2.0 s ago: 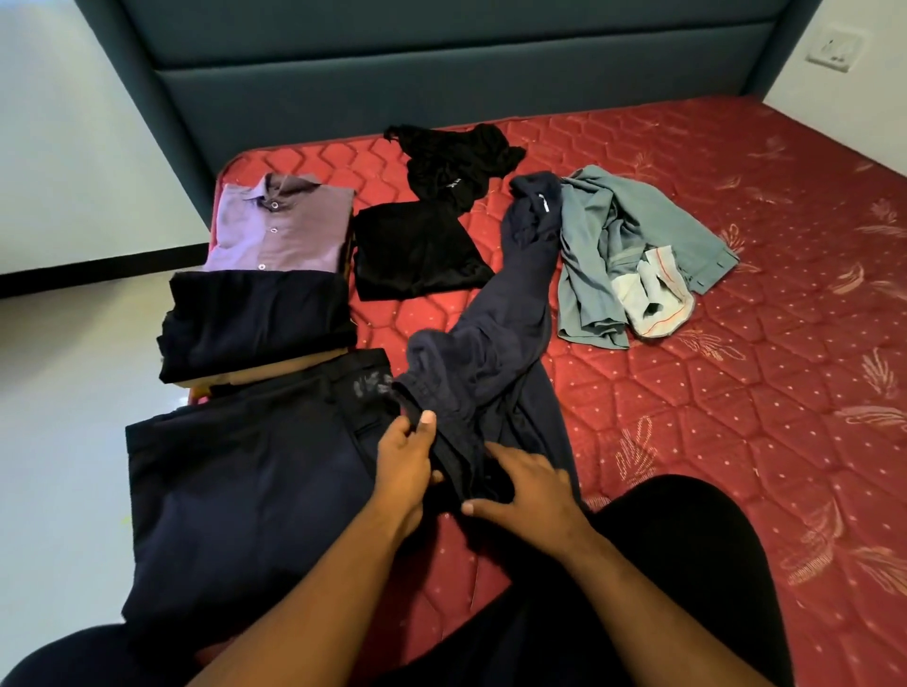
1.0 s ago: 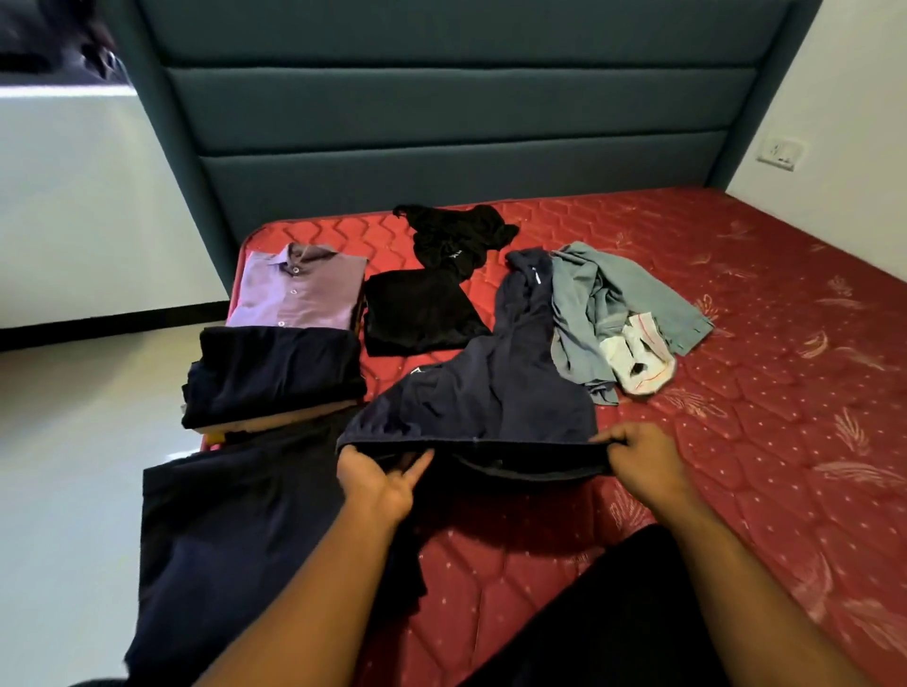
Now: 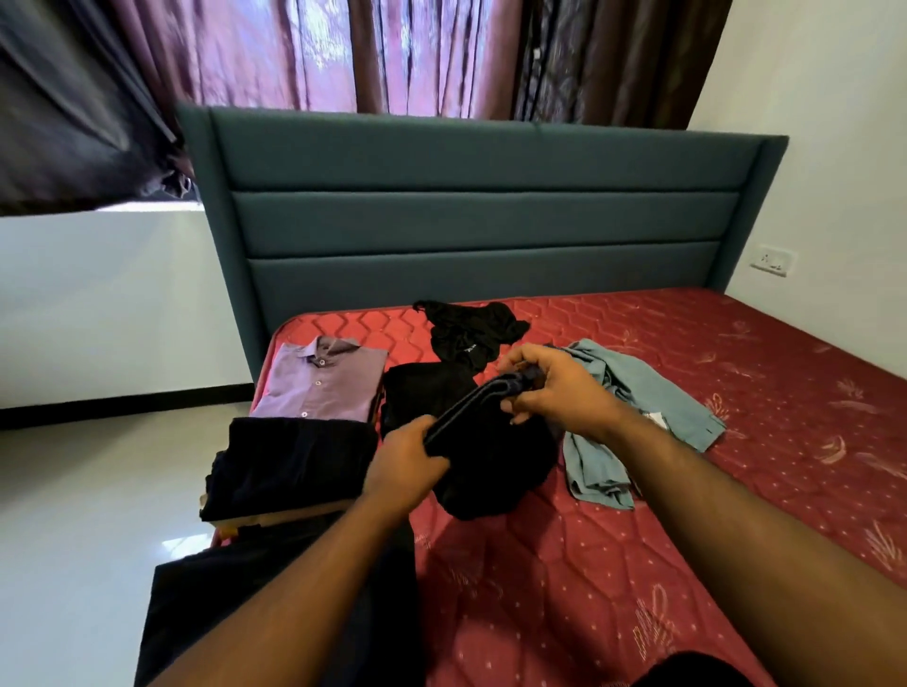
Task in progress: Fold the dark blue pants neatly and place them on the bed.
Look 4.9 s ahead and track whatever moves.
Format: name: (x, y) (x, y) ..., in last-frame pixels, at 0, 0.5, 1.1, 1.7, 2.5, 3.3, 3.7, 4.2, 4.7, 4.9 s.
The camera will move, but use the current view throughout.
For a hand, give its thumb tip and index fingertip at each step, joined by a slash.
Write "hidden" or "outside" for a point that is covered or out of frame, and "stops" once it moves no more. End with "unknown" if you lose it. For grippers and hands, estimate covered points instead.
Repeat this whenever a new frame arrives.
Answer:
dark blue pants: (496, 446) (447, 179) (491, 40) outside (486, 504) (477, 470) (489, 479) (491, 503) (477, 626) (470, 631)
left hand: (444, 462)/(448, 438) outside outside outside (451, 549)/(452, 544) (458, 428)/(467, 435) (471, 469)/(469, 465) (438, 486)/(451, 492) (434, 645)/(398, 667) outside
right hand: (509, 411)/(497, 380) outside outside outside (544, 598)/(547, 602) (508, 456)/(506, 456) (519, 473)/(516, 475) (543, 524)/(540, 509) (492, 662)/(478, 677) (504, 648)/(495, 658)

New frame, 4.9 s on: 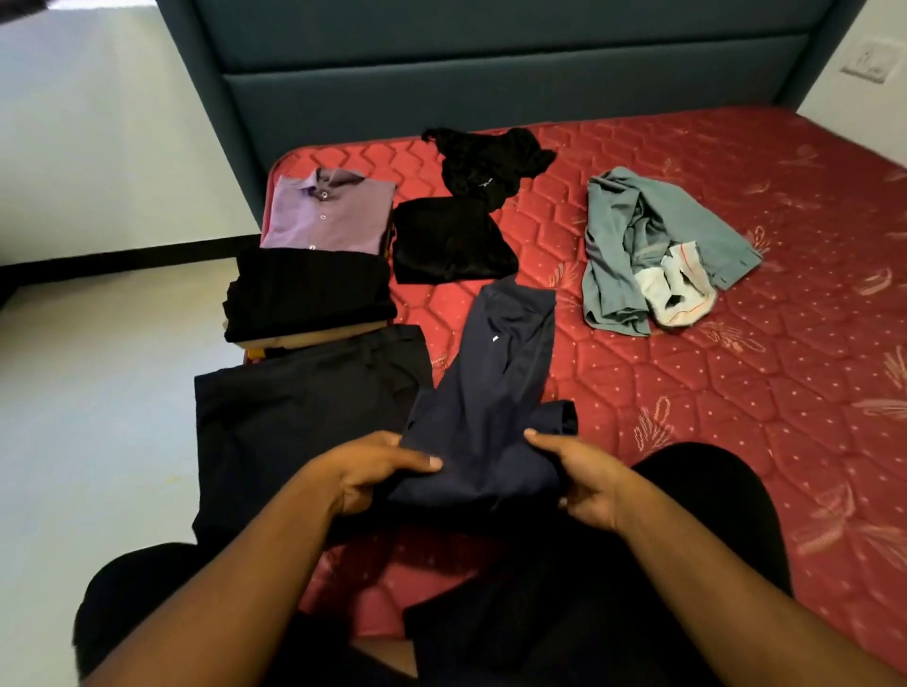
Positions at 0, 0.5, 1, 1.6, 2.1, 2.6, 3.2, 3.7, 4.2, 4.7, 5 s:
dark blue pants: (485, 425) (500, 285) (504, 26) (572, 43) (553, 71) (510, 55) (523, 36) outside (533, 33) outside (536, 251)
left hand: (440, 475)/(441, 471) (454, 15)/(469, 57) outside outside outside outside outside outside outside outside (447, 321)/(443, 318)
right hand: (516, 439)/(507, 447) (620, 33)/(614, 25) outside outside outside outside outside outside outside outside (626, 330)/(611, 331)

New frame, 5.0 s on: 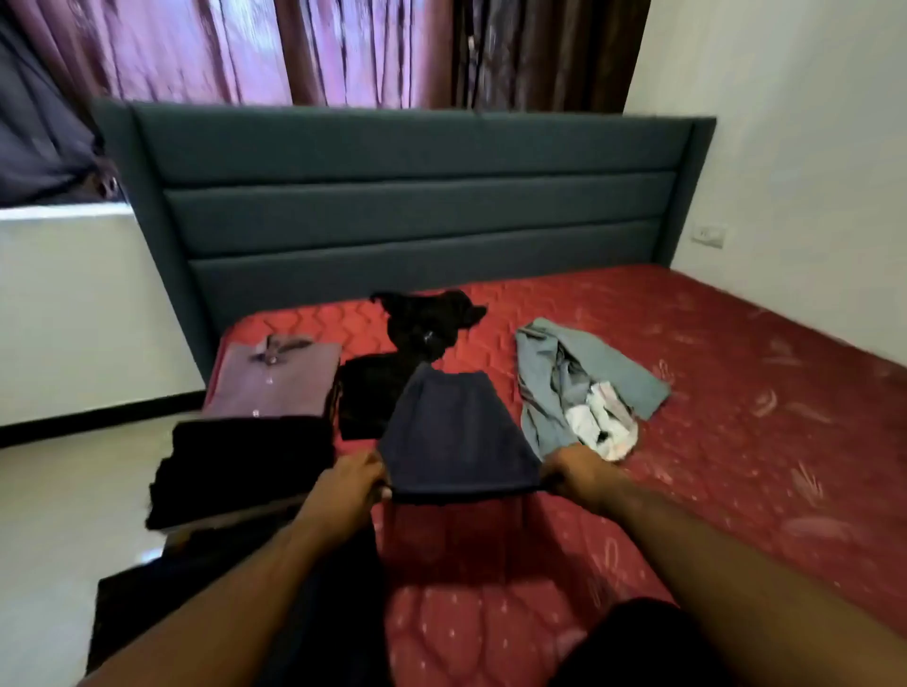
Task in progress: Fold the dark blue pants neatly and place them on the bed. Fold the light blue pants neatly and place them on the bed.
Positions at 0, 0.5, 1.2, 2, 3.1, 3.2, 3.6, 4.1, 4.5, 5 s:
dark blue pants: (453, 436) (472, 494) (466, 474) (387, 388) stops
light blue pants: (581, 385) (581, 385) (581, 385) (581, 385) (494, 544) (495, 573) (467, 628) (463, 644) (453, 630) (443, 634)
left hand: (386, 495)/(382, 491) (406, 501)/(406, 503) (439, 476)/(435, 470) (399, 413)/(380, 391) (450, 545)/(446, 526) (456, 546)/(468, 501) (461, 562)/(452, 554) (448, 557)/(430, 543) (430, 540)/(410, 527) (393, 513)/(376, 501)
right hand: (553, 491)/(541, 492) (567, 522)/(556, 523) (491, 467)/(493, 462) (460, 405)/(468, 402) (482, 612)/(477, 606) (472, 672)/(483, 680) (507, 588)/(498, 589) (594, 542)/(574, 517) (590, 530)/(583, 507) (521, 493)/(532, 493)

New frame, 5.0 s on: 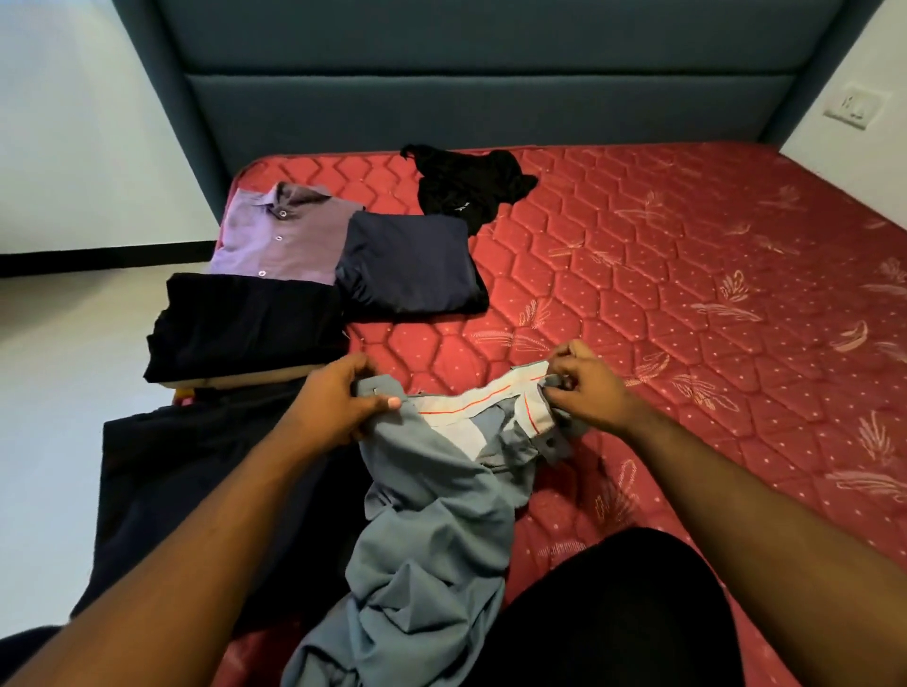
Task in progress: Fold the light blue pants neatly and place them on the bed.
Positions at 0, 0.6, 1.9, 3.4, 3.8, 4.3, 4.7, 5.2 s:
light blue pants: (439, 510) (436, 509) (418, 457) (377, 147) outside outside outside outside
left hand: (396, 400)/(377, 384) (367, 437)/(356, 411) (346, 305)/(348, 290) outside unknown
right hand: (544, 395)/(556, 398) (544, 406)/(522, 391) (443, 376)/(414, 348) (612, 121)/(625, 114) unknown

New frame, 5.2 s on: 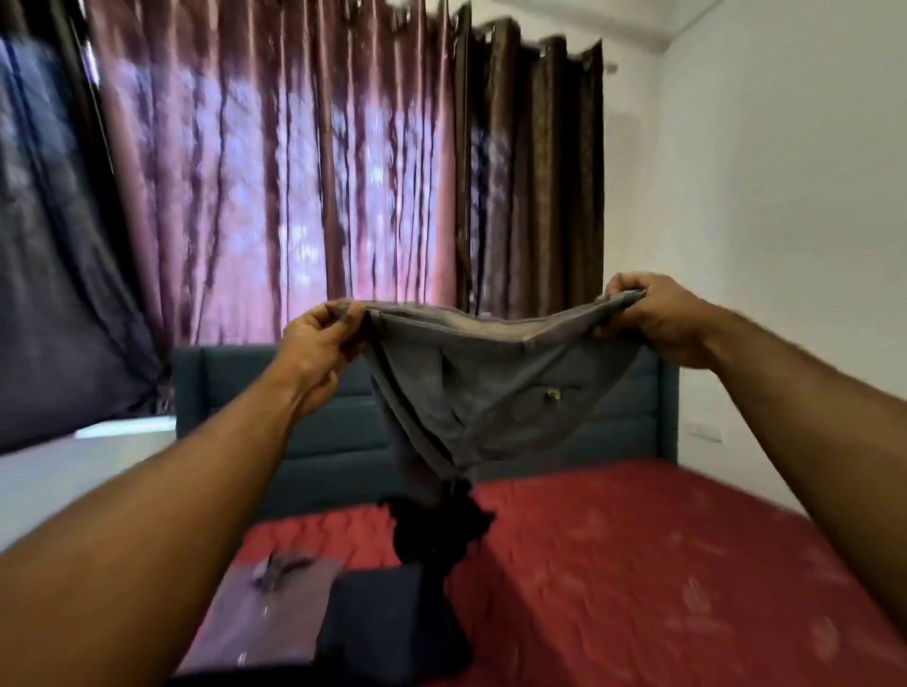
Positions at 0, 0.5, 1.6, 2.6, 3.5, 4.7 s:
light blue pants: (475, 397) outside outside outside outside (494, 651)
left hand: (358, 311)/(361, 308) outside (459, 650)/(447, 659) outside (456, 540)/(467, 541) (408, 418)/(418, 405)
right hand: (604, 337)/(618, 307) outside (513, 662)/(512, 659) outside (539, 476)/(534, 484) (579, 411)/(560, 390)

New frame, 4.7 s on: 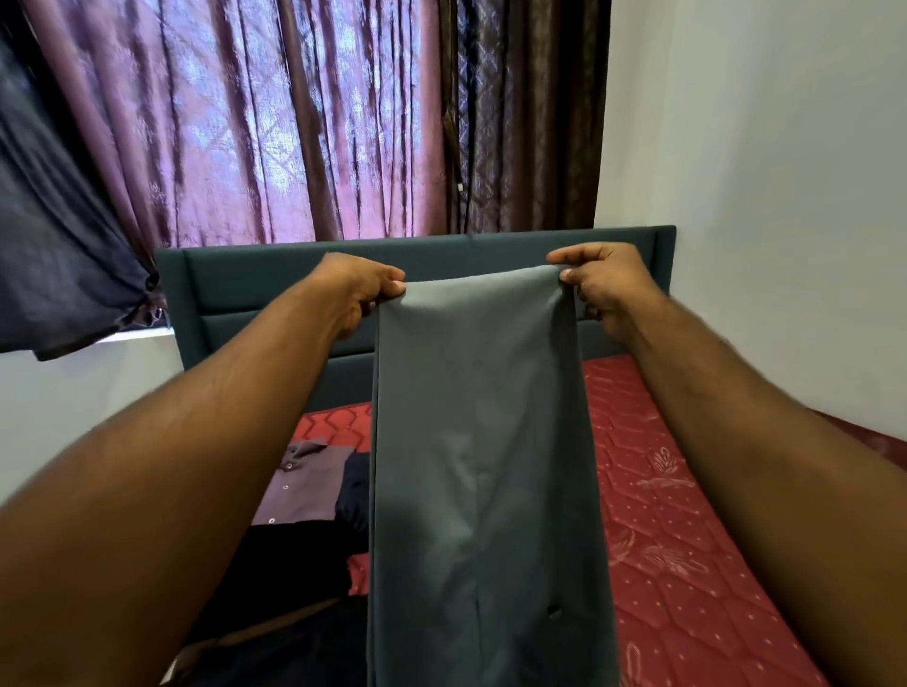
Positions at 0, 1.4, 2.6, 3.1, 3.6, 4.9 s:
light blue pants: (486, 482) (523, 580) (544, 674) (488, 637) outside hidden
left hand: (400, 291)/(410, 278) outside/(475, 677) (483, 568)/(451, 590) (418, 589)/(413, 575) outside (424, 475)/(410, 456)
right hand: (567, 277)/(549, 257) outside/(598, 679) (585, 578)/(627, 570) (520, 583)/(528, 552) outside/(320, 641) (440, 456)/(428, 444)

